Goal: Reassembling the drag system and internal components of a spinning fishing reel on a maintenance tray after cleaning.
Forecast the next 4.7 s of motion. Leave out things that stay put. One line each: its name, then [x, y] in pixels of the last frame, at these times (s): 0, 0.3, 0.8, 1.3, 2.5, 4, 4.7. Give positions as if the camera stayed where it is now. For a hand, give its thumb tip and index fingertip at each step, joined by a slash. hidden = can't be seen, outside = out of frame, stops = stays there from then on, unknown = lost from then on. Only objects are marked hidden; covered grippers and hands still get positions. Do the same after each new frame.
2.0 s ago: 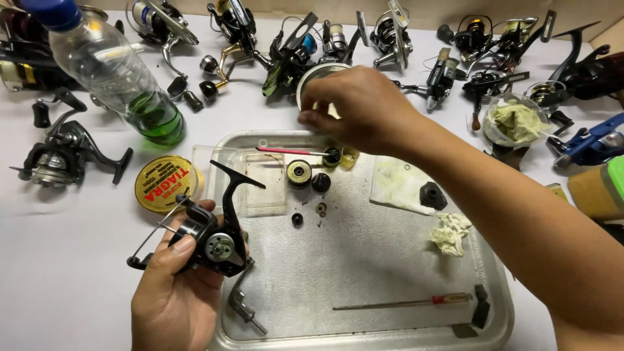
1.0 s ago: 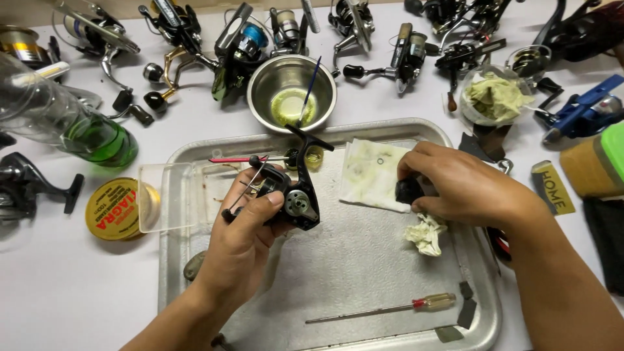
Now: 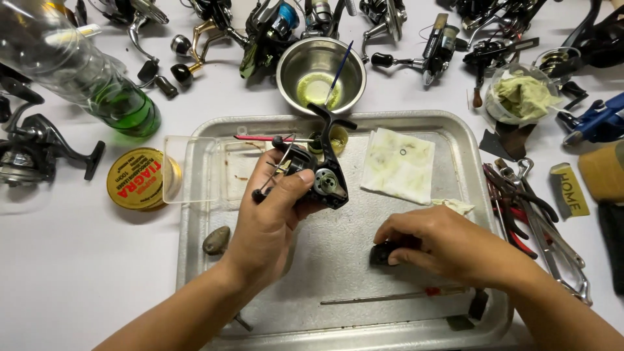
black spinning reel body: [312, 174] [318, 184] [318, 191] [320, 192] [326, 196] stops
small metal washer: [403, 151] [403, 151] [413, 150] [424, 148] [363, 210] [339, 210] [337, 206]
left hand: [310, 174]/[305, 152] [312, 184]/[314, 157] [314, 190]/[315, 172] [316, 191]/[316, 175] [329, 200]/[320, 181] stops
right hand: [390, 260]/[380, 247] [419, 168]/[413, 156] [401, 157]/[405, 147] [429, 138]/[433, 141] [370, 216]/[372, 209] [344, 216]/[341, 206] [339, 211]/[343, 204]

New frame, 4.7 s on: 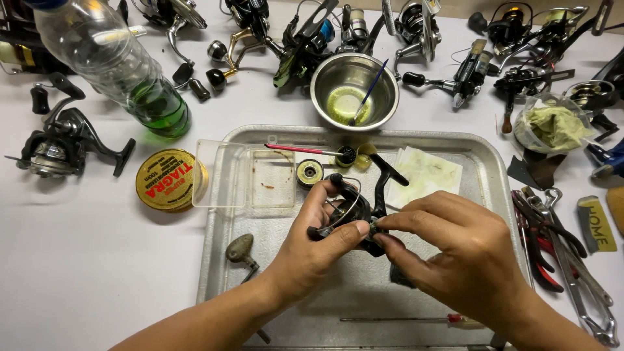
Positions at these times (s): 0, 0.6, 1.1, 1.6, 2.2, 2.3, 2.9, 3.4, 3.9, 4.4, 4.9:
black spinning reel body: [359, 216] [358, 216] [358, 215] [359, 214] [373, 234] [373, 243] [376, 258] [374, 262] [360, 274] stops
black reel side cover: [401, 275] [401, 275] [401, 275] [401, 275] [407, 271] [407, 271] [419, 278] [437, 285] [436, 298] [442, 292] [395, 267]
left hand: [365, 224]/[357, 197] [365, 224]/[357, 197] [365, 223]/[357, 197] [363, 223]/[355, 196] [373, 235]/[361, 198] [378, 247]/[363, 201] [386, 274]/[371, 211] [385, 270]/[370, 222] [381, 264]/[367, 219] [406, 285]/[399, 257] [402, 306]/[392, 242]
right hand: [377, 233]/[381, 226] [375, 231]/[382, 229] [375, 228]/[379, 226] [397, 220]/[406, 217] [405, 293]/[398, 261] [410, 288]/[403, 261] [421, 291]/[419, 273] [450, 263]/[439, 251] [436, 294]/[436, 283] [449, 278]/[470, 279] [413, 248]/[425, 248]

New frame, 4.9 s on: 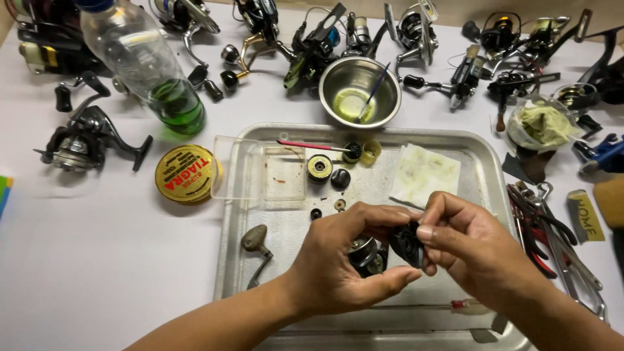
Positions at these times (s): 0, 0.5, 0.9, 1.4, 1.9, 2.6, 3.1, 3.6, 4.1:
black reel side cover: [408, 244] [410, 281] [407, 281] [409, 276] [401, 255] [377, 212] [380, 222] [381, 226] [383, 225]
red-handled small brush: [314, 146] [314, 146] [299, 145] [359, 124] [384, 127] [517, 219] [479, 242] [460, 248] [464, 252]
left hand: [415, 276]/[406, 219] [405, 311]/[430, 264] [404, 309]/[428, 265] [407, 305]/[429, 259] [403, 280]/[421, 236] [357, 199]/[368, 197] [364, 202]/[379, 208] [369, 204]/[378, 210] [370, 208]/[380, 211]
right hand: [420, 231]/[431, 232] [321, 137]/[321, 140] [320, 143]/[311, 144] [357, 131]/[354, 124] [366, 142]/[371, 128] [515, 219]/[549, 209] [481, 238]/[508, 235] [454, 247]/[488, 243] [457, 252]/[489, 248]

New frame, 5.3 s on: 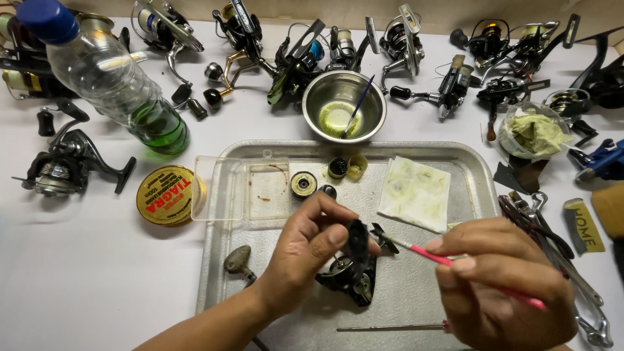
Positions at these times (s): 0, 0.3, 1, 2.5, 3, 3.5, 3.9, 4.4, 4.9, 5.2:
black reel side cover: [358, 242] [321, 208] [315, 205] [347, 230] [349, 231] [353, 234] stops
red-handled small brush: [450, 263] [403, 186] [372, 180] [427, 239] [426, 243] [428, 247] [427, 257] [422, 258] [425, 268] [424, 268]
left hand: [346, 232]/[350, 225] [300, 200]/[311, 194] [294, 196]/[303, 192] [332, 230]/[341, 211] [335, 234]/[343, 215] [338, 235]/[345, 213] [335, 229]/[347, 217] stops
right hand: [447, 265]/[474, 265] [400, 188]/[402, 180] [365, 178]/[361, 171] [421, 237]/[428, 231] [416, 241]/[427, 235] [418, 245]/[432, 241] [424, 261]/[429, 255] [418, 265]/[420, 256] [418, 273]/[424, 267] [420, 273]/[421, 264]

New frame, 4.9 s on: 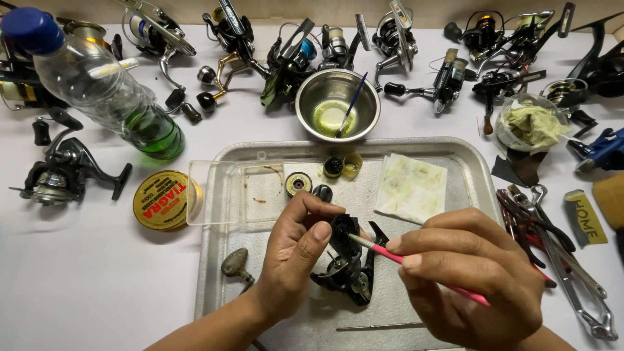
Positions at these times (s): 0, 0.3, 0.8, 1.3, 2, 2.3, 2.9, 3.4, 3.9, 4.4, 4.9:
black reel side cover: [345, 235] [345, 236] [347, 238] [348, 238] [347, 236] [277, 195] [144, 179] [236, 175] [347, 273] [371, 276] [382, 284]
red-handled small brush: [414, 265] [414, 265] [420, 266] [425, 262] [462, 240] [514, 152] [256, 155] [292, 169] stops
left hand: [325, 226]/[340, 217] [326, 227]/[341, 218] [328, 230]/[342, 219] [330, 230]/[343, 218] [328, 228]/[341, 218] [250, 198]/[268, 182] [98, 199]/[119, 168] [205, 183]/[219, 157] [343, 298]/[338, 250] [364, 301]/[365, 263] [370, 295]/[383, 271]
right hand: [409, 270]/[414, 264] [410, 270]/[412, 261] [417, 270]/[419, 264] [425, 267]/[426, 257] [467, 244]/[477, 238] [527, 152]/[534, 149] [268, 169]/[264, 153] [287, 139]/[290, 137] [397, 218]/[368, 228] [397, 249]/[378, 255] [400, 278]/[381, 263]

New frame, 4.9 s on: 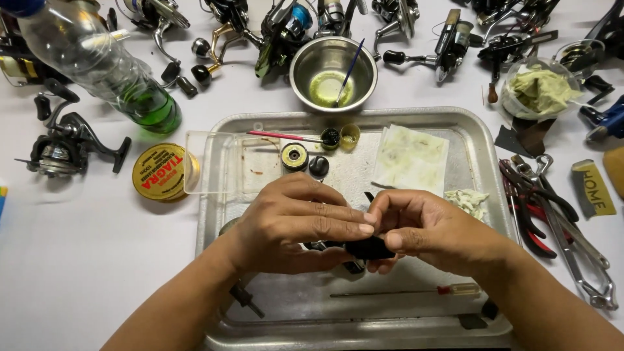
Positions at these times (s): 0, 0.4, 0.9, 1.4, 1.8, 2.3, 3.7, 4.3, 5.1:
black spinning reel body: [343, 255] [343, 255] [343, 255] [345, 243] [344, 244] [342, 242] [338, 217] [338, 217] [337, 211]
black reel side cover: [371, 247] [399, 206] [412, 199] [404, 201] [387, 220] [389, 210] [355, 224] [355, 224] [355, 215]
left hand: [356, 256]/[369, 232] [339, 246]/[343, 196] [341, 277]/[369, 221] [333, 265]/[352, 228] [330, 270]/[356, 220] [335, 273]/[350, 222] [335, 235]/[348, 177] [334, 228]/[350, 176] [337, 223]/[342, 180]
right hand: [388, 241]/[372, 228] [423, 205]/[387, 186] [442, 198]/[410, 175] [428, 206]/[407, 180] [392, 237]/[376, 206] [390, 226]/[380, 196] [358, 239]/[364, 217] [354, 235]/[354, 216] [364, 231]/[374, 198]

